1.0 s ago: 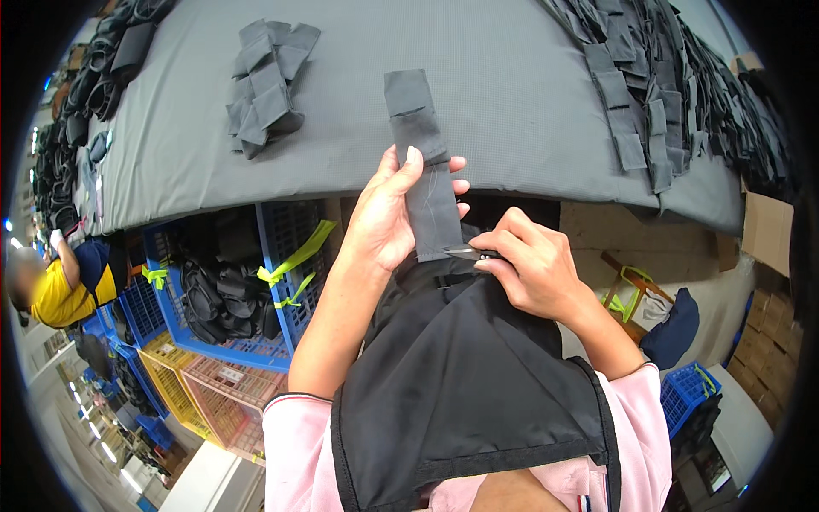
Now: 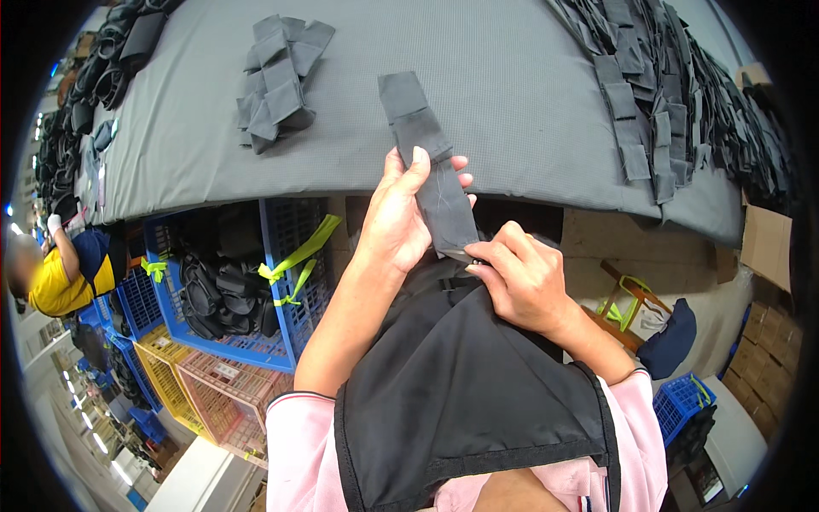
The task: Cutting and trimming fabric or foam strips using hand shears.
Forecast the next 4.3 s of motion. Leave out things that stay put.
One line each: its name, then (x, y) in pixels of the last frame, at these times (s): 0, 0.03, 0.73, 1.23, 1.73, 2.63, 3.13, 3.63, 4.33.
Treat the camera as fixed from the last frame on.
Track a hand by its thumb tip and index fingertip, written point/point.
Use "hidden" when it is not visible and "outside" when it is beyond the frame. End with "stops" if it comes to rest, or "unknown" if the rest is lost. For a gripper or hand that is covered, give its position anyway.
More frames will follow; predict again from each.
dark gray fabric strip: (429, 164) (427, 164) (414, 170) (419, 174) (412, 175) (435, 168) (431, 167) (435, 168) (440, 173)
small orange-handled thread snips: (477, 260) (479, 261) (503, 251) (496, 252) (496, 250) (480, 284) (507, 242) (510, 237) (474, 247)
left hand: (420, 144)/(427, 143) (418, 145)/(427, 143) (388, 149)/(421, 146) (394, 155)/(436, 152) (383, 158)/(420, 153) (420, 145)/(437, 149) (419, 141)/(433, 141) (426, 146)/(444, 148) (436, 155)/(446, 151)
right hand: (478, 269)/(478, 248) (479, 270)/(483, 249) (495, 261)/(499, 239) (489, 261)/(487, 242) (496, 256)/(494, 240) (487, 278)/(475, 266) (503, 248)/(503, 222) (508, 247)/(509, 229) (476, 256)/(481, 241)

